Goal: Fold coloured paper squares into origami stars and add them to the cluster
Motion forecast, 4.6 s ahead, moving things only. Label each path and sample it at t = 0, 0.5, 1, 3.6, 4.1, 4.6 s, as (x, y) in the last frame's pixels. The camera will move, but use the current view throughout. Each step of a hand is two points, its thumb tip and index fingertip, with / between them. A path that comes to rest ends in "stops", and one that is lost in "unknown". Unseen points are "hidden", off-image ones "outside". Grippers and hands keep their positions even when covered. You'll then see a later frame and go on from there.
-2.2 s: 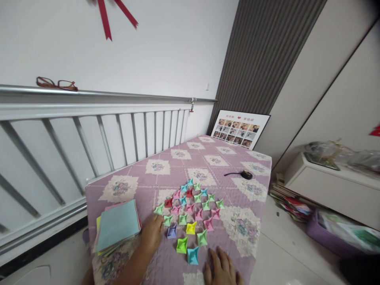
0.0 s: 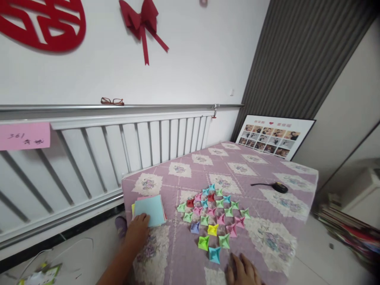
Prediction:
light blue paper square: (150, 211) (149, 208) (162, 217) hidden outside outside
left hand: (146, 227)/(150, 217) (149, 220)/(150, 220) (151, 220)/(151, 224) (137, 226)/(143, 209) outside outside

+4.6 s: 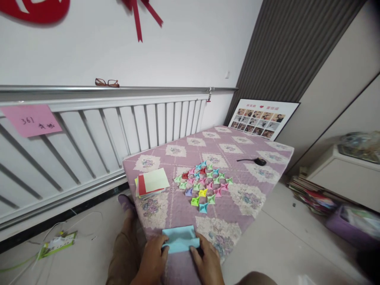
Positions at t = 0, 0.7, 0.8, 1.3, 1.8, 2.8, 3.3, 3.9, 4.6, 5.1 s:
left hand: (164, 250)/(168, 239) (176, 258)/(185, 239) (179, 264)/(186, 241) (176, 271)/(182, 246) (176, 265)/(184, 244) (165, 258)/(169, 236) (163, 247)/(169, 243) (179, 269)/(181, 262) (167, 244)/(167, 248) (170, 238)/(167, 245)
right hand: (194, 246)/(195, 233) (194, 237)/(194, 227) (194, 237)/(194, 227) (196, 237)/(196, 223) (168, 256)/(169, 232) (187, 250)/(183, 237) (181, 253)/(177, 246) (184, 252)/(178, 252) (184, 247)/(183, 251) (185, 243)/(186, 250)

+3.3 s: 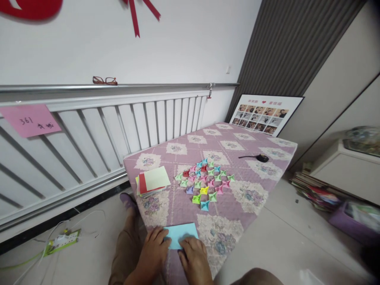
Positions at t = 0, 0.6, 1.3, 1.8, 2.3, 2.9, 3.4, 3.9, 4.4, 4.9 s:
left hand: (164, 245)/(171, 241) (181, 267)/(183, 260) (169, 242)/(169, 246) (172, 236)/(168, 242) (171, 237)/(168, 241) (175, 241)/(182, 233) (175, 243)/(179, 226) (176, 245)/(179, 225) unknown
right hand: (182, 251)/(178, 244) (186, 249)/(180, 249) (185, 245)/(185, 249) (187, 240)/(188, 248) (187, 241)/(188, 246) (188, 242)/(188, 239) (185, 239)/(188, 232) (186, 238)/(188, 229) (186, 238)/(188, 226) (186, 238)/(187, 225)

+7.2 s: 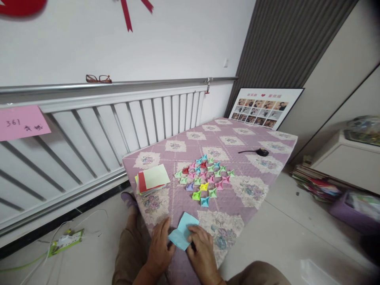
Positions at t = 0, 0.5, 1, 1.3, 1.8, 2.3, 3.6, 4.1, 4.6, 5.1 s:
left hand: (169, 241)/(170, 221) (167, 250)/(176, 244) (164, 243)/(167, 243) (165, 239)/(166, 241) (166, 235)/(164, 240) (172, 238)/(177, 235) (169, 242)/(175, 232) (171, 238)/(176, 232) (174, 238)/(175, 241) (174, 228)/(179, 227)
right hand: (193, 244)/(188, 242) (188, 247)/(182, 244) (183, 242)/(184, 245) (184, 238)/(186, 243) (185, 236)/(187, 241) (185, 236)/(187, 238) (183, 242)/(181, 242) (184, 241)/(182, 243) (185, 241)/(184, 245) (181, 244)/(182, 251)

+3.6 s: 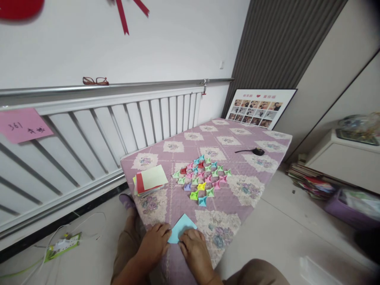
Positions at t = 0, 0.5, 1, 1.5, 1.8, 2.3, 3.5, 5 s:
light blue paper square: (181, 228) (182, 227) (179, 227) (177, 236) (180, 241) (186, 243) (186, 236) (190, 237)
left hand: (167, 242)/(173, 232) (169, 238)/(174, 232) (172, 238)/(173, 241) (171, 228)/(176, 227) (167, 234)/(172, 232) (180, 268)/(181, 244) (172, 237)/(171, 242) (188, 253)/(191, 241)
right hand: (181, 242)/(179, 242) (182, 240)/(180, 243) (183, 240)/(182, 245) (179, 243)/(180, 250) (188, 239)/(189, 235) (197, 243)/(193, 231) (192, 241)/(193, 247) (208, 220)/(205, 221)

